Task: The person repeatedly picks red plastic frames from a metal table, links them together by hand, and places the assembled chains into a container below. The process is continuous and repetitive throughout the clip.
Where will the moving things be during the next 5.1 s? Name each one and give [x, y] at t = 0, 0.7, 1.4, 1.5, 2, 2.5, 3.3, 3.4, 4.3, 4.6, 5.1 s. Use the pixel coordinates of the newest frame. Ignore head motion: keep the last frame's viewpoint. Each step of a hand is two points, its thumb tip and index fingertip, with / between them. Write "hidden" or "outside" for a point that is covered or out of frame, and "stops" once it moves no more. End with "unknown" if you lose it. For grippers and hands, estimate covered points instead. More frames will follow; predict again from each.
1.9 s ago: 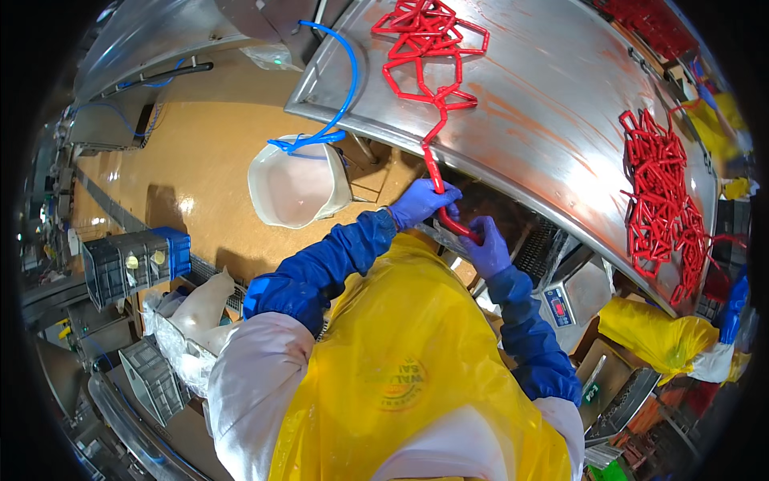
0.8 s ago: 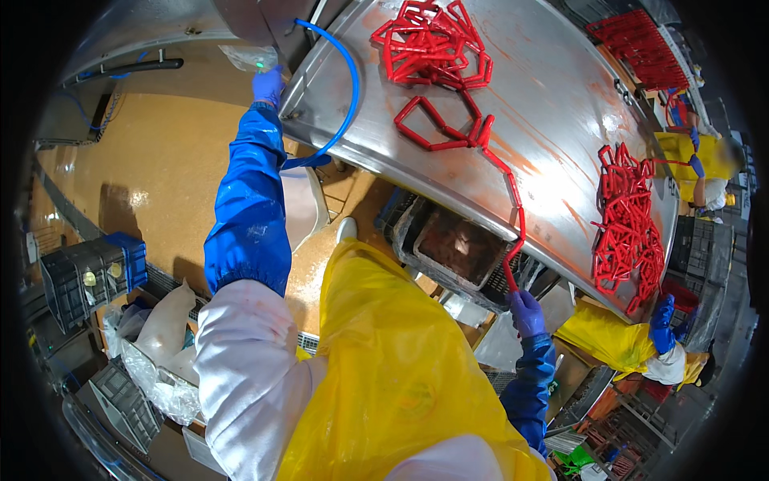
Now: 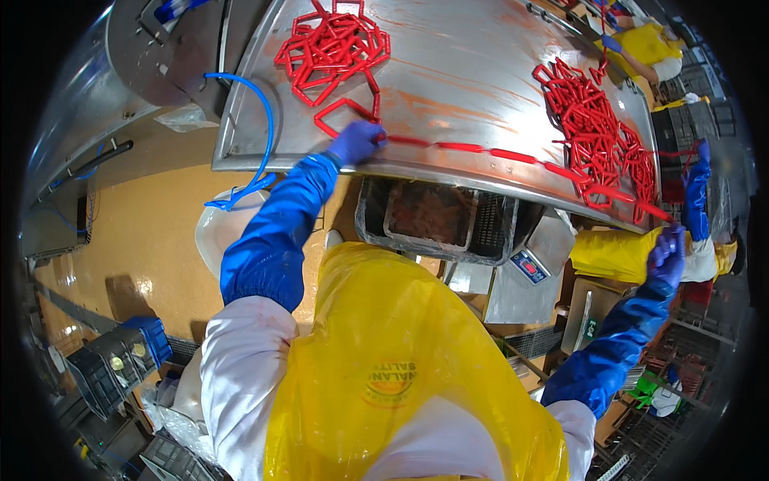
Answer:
red sausage link chain: [335, 54] [350, 54] [357, 55] [364, 58] [364, 60] [348, 53] [344, 50] [343, 50] [349, 49] stops
left hand: [384, 141]/[381, 136] [408, 166]/[404, 156] [393, 180]/[386, 170] [419, 183]/[411, 174] [442, 176]/[438, 178] [429, 166]/[425, 156] [432, 169]/[416, 185] [435, 164]/[424, 179] [417, 167]/[417, 163] [424, 161]/[425, 147] [429, 179]/[433, 165]
right hand: [682, 230]/[676, 228] [517, 87]/[514, 97] [499, 162]/[490, 161] [504, 154]/[492, 152] [439, 176]/[440, 188] [443, 169]/[441, 155] [420, 182]/[418, 179] [413, 196]/[409, 193] [425, 171]/[424, 165] [430, 168]/[426, 166] [452, 169]/[447, 169]

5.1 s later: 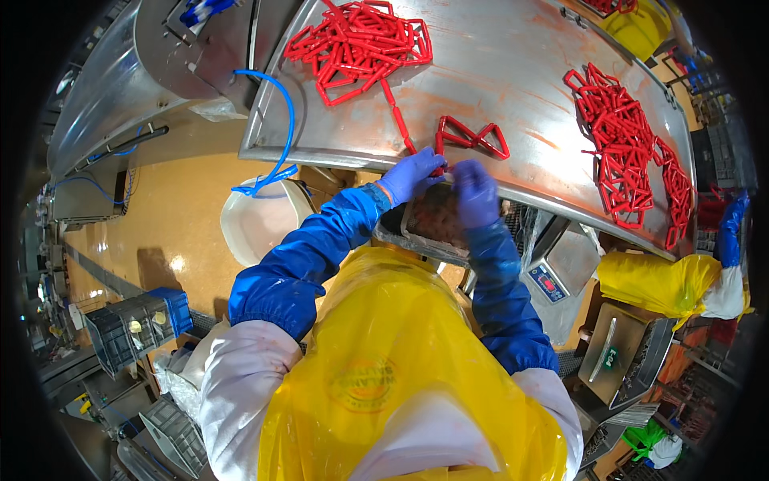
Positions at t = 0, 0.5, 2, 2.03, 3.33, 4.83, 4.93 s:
left hand: [442, 178]/[446, 165] [386, 82]/[374, 46] [283, 209]/[293, 218] [289, 209]/[300, 217] [311, 321]/[333, 309] [304, 228]/[297, 227] [305, 227]/[298, 227]
right hand: [462, 168]/[458, 168] [501, 164]/[515, 144] [343, 215]/[349, 220] [330, 215]/[335, 218] [363, 312]/[350, 298] [458, 163]/[464, 164] [459, 162]/[465, 163]

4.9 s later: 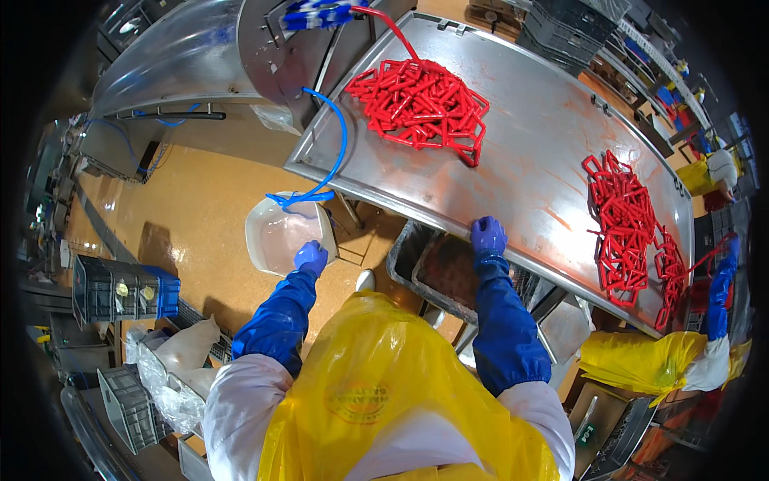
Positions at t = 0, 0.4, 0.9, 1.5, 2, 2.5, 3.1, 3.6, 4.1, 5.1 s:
red sausage link chain: [419, 103] [419, 103] [419, 103] [419, 103] [419, 103] [419, 103] [419, 103] [419, 106] [416, 109] [436, 109]
left hand: [324, 251]/[318, 249] [332, 260]/[321, 252] [336, 254]/[322, 252] [340, 253]/[327, 250] [376, 103]/[363, 76] [392, 58]/[384, 34] [380, 70]/[370, 48] [398, 145]/[390, 132] [398, 162]/[384, 159] [392, 144]/[391, 136]
right hand: [477, 222]/[482, 224] [476, 222]/[482, 224] [475, 222]/[481, 224] [474, 222]/[479, 223] [476, 222]/[481, 223] [475, 223]/[480, 224] [476, 223]/[480, 224] [433, 249]/[434, 247] [424, 206]/[426, 208] [649, 273]/[643, 275]

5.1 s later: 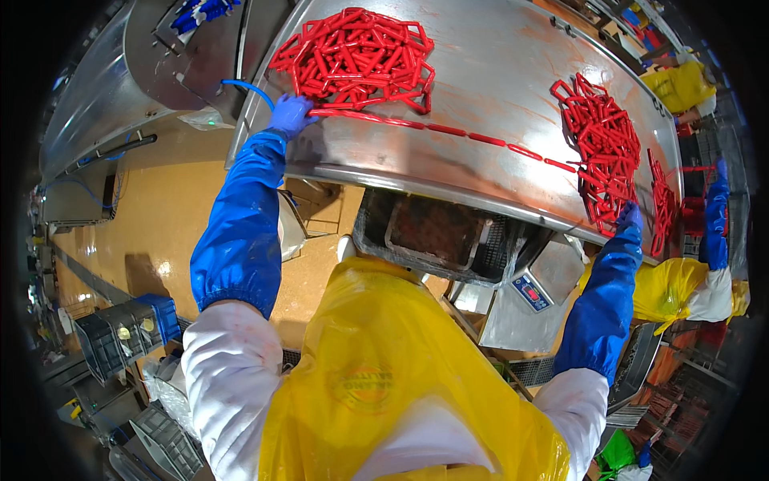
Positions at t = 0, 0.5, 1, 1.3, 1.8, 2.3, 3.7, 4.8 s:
red sausage link chain: [357, 63] [343, 68] [358, 62] [358, 62] [370, 64] [363, 67] [344, 62] [502, 30]
left hand: [316, 114]/[313, 106] [428, 176]/[419, 192] [434, 166]/[435, 163] [426, 186]/[417, 185] [417, 154]/[415, 164] [405, 187]/[412, 185] [315, 10]/outside [293, 109]/[280, 101]
right hand: [627, 193]/[621, 195] [414, 180]/[407, 186] [434, 163]/[432, 150] [426, 193]/[427, 187] [437, 251]/[442, 249] [414, 200]/[416, 192] [462, 167]/[470, 166] [467, 181]/[473, 183]

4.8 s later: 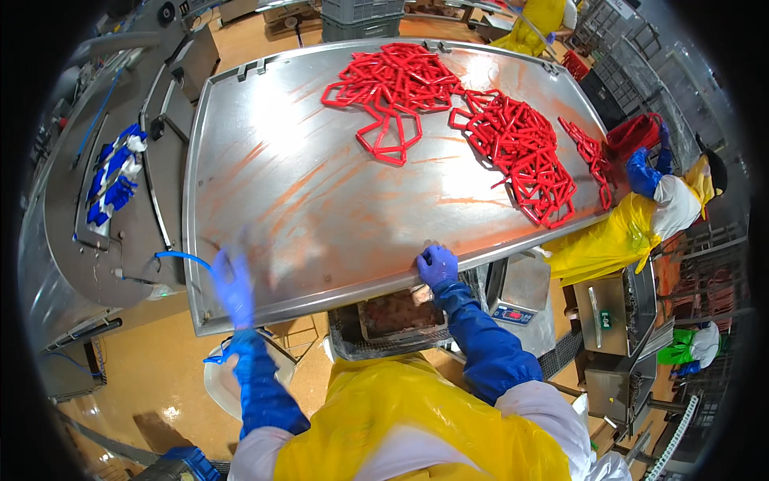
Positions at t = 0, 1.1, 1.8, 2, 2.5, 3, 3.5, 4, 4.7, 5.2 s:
left hand: [240, 259]/[225, 253] [171, 288]/[171, 280] [180, 290]/[179, 284] [215, 346]/[222, 348] [259, 369]/[257, 372] [346, 401]/[347, 397] [291, 371]/[282, 368] [286, 372]/[281, 372] [286, 370]/[281, 372] [322, 371]/[317, 361]
right hand: [421, 257]/[427, 257] [440, 338]/[445, 338] [449, 353]/[451, 353] [433, 343]/[438, 343] [334, 341]/[337, 341] [393, 416]/[386, 413] [399, 260]/[408, 259] [400, 262]/[408, 261] [400, 262]/[407, 260] [375, 249]/[376, 242]

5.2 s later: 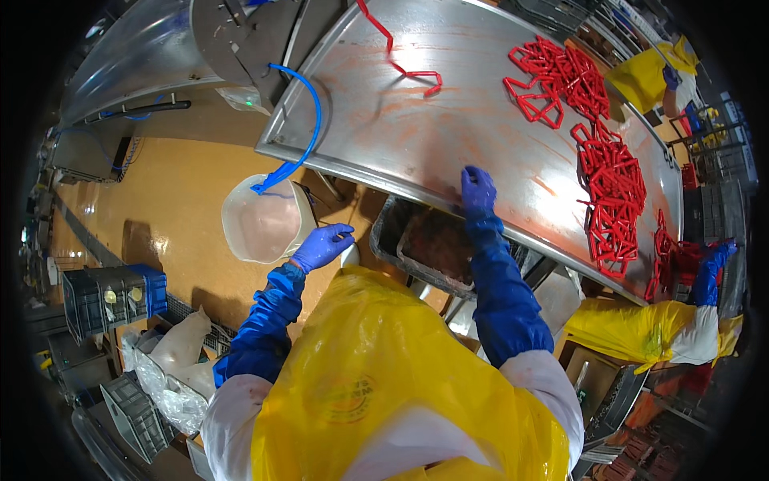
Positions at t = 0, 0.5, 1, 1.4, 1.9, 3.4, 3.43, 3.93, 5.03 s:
red sausage link chain: [398, 65] [390, 65] [370, 67] [414, 131] [432, 97] [415, 85] [417, 84] [427, 83] [416, 84]
left hand: [352, 240]/[352, 231] [328, 291]/[323, 285] [406, 190]/[412, 159] [392, 138]/[391, 133] [456, 202]/[455, 192] [474, 224]/[473, 212] [477, 227]/[477, 215] [474, 211]/[472, 225] [456, 215]/[452, 222]
right hand: [466, 173]/[469, 169] [449, 85]/[458, 88] [416, 182]/[416, 184] [616, 224]/[610, 227] [519, 174]/[513, 183] [475, 200]/[474, 209] [480, 200]/[477, 208] [472, 211]/[462, 218] [450, 225]/[447, 221]

